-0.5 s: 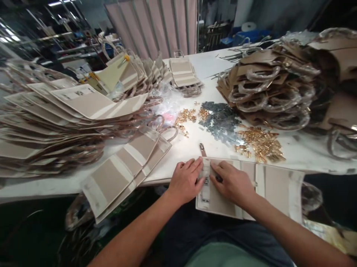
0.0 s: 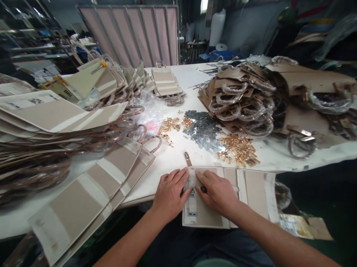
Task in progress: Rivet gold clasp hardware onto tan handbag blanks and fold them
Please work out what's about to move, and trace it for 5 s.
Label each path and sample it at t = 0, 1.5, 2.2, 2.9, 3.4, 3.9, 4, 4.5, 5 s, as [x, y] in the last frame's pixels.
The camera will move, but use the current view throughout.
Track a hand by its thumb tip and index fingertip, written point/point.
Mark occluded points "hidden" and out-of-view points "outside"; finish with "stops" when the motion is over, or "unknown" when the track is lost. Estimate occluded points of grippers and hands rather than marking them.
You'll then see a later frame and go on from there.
tan handbag blank with handles: [230, 197] [230, 197] [230, 197] [230, 197] [230, 197] [230, 197] [231, 200] [232, 201] [236, 202]
dark-handled pressing tool: [203, 189] [212, 140] [201, 160] [197, 167] [197, 168] [197, 167] [197, 167] [209, 156] [209, 163]
small silver backing plate: hidden hidden [193, 170] [190, 176] [191, 176] [190, 175] [191, 174] [194, 172] [194, 172]
left hand: [190, 188]/[190, 173] [190, 191]/[190, 174] [191, 191]/[189, 173] [192, 193]/[187, 173] [192, 192]/[187, 172] [188, 181]/[184, 167] [189, 178]/[185, 171] [190, 175]/[185, 177] [191, 173]/[185, 176]
right hand: [199, 186]/[196, 172] [210, 144]/[209, 145] [198, 168]/[196, 170] [195, 177]/[193, 178] [194, 175]/[193, 177] [195, 175]/[195, 174] [195, 175]/[195, 174] [196, 162]/[201, 166] [218, 142]/[219, 153]

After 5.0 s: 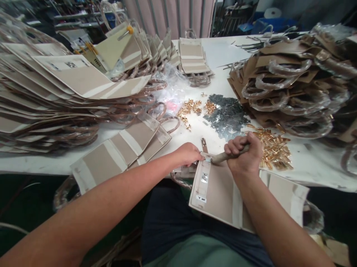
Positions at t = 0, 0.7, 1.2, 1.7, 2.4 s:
dark-handled pressing tool: [230, 154] [220, 154] [214, 149] [209, 147] [216, 151]
right hand: [248, 133]/[244, 145] [223, 132]/[225, 149] [211, 139]/[216, 156] [194, 145]/[202, 158] [204, 142]/[212, 156]

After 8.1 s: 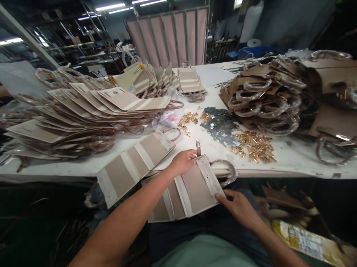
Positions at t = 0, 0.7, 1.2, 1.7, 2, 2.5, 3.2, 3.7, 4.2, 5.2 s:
tan handbag blank with handles: [184, 193] [182, 188] stops
dark-handled pressing tool: hidden [213, 169] [213, 167] [210, 165] [215, 158] [227, 131] [219, 139] [202, 156] [202, 158] [208, 148]
small silver backing plate: hidden hidden hidden hidden hidden hidden [211, 146] [197, 163] [197, 164] hidden
left hand: [195, 162]/[201, 155] [198, 165]/[199, 162] [200, 171]/[199, 160] [199, 170]/[198, 159] [198, 170]/[198, 158] [195, 169]/[199, 157] [197, 170]/[198, 159] [196, 173]/[197, 162] [198, 173]/[198, 167] [199, 162]/[200, 161]
right hand: [217, 194]/[214, 200] [209, 168]/[206, 162] [208, 166]/[203, 159] [206, 166]/[201, 160] [209, 158]/[205, 154] [221, 133]/[224, 136] [213, 145]/[211, 146] [199, 162]/[198, 164] [199, 165]/[201, 164] [214, 128]/[217, 138]

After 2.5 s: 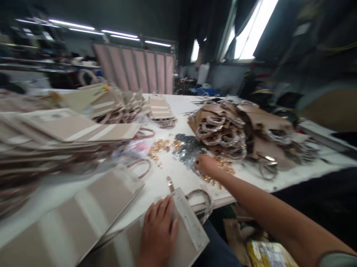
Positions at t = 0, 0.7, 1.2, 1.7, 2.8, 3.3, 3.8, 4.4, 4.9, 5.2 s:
tan handbag blank with handles: [146, 241] [146, 241] [146, 241] [146, 241] [146, 241] [155, 257] [160, 262] [160, 262] [163, 255] [162, 255]
dark-handled pressing tool: [197, 162] [192, 174] [176, 198] [176, 197] [183, 189] [177, 189] [164, 197] [171, 200] [179, 189] [181, 187]
small silver backing plate: hidden [184, 183] [171, 208] [171, 206] hidden hidden hidden hidden [177, 201] [177, 201]
left hand: [169, 218]/[173, 200] [171, 218]/[171, 202] [171, 224]/[171, 207] [173, 223]/[173, 213] [173, 205]/[174, 204] [170, 205]/[166, 196] [173, 198]/[168, 200] [170, 199]/[166, 207] stops
right hand: [192, 164]/[195, 167] [187, 182]/[185, 183] [173, 206]/[172, 210] [173, 208]/[175, 207] [187, 166]/[190, 175] [163, 187]/[173, 200] [149, 200]/[165, 210] [163, 186]/[174, 200] [173, 178]/[181, 191] [169, 194]/[178, 200]

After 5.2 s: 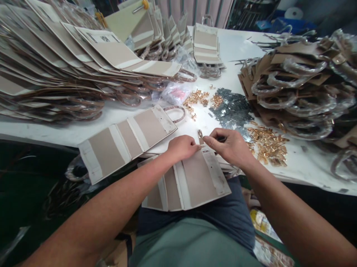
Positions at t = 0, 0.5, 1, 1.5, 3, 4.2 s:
tan handbag blank with handles: [184, 180] [179, 174] stops
dark-handled pressing tool: [219, 139] [215, 152] [215, 152] [215, 151] [216, 151] [230, 162]
left hand: [201, 146]/[193, 150] [207, 163]/[205, 151] [210, 189]/[212, 173] [210, 187]/[213, 175] [208, 185]/[211, 174] [209, 199]/[214, 174]
right hand: [204, 141]/[211, 149] [211, 157]/[212, 156] [211, 157]/[213, 156] [211, 157]/[213, 156] [211, 157]/[213, 155] [222, 164]/[222, 163]

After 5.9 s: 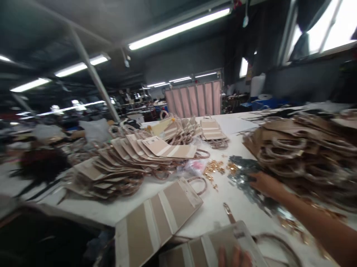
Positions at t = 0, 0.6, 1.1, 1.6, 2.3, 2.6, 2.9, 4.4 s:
dark-handled pressing tool: hidden hidden [271, 236] [270, 248] [269, 252] [269, 251] [272, 242] [270, 253]
small silver backing plate: hidden hidden [259, 244] [260, 257] [259, 257] [260, 259] stops

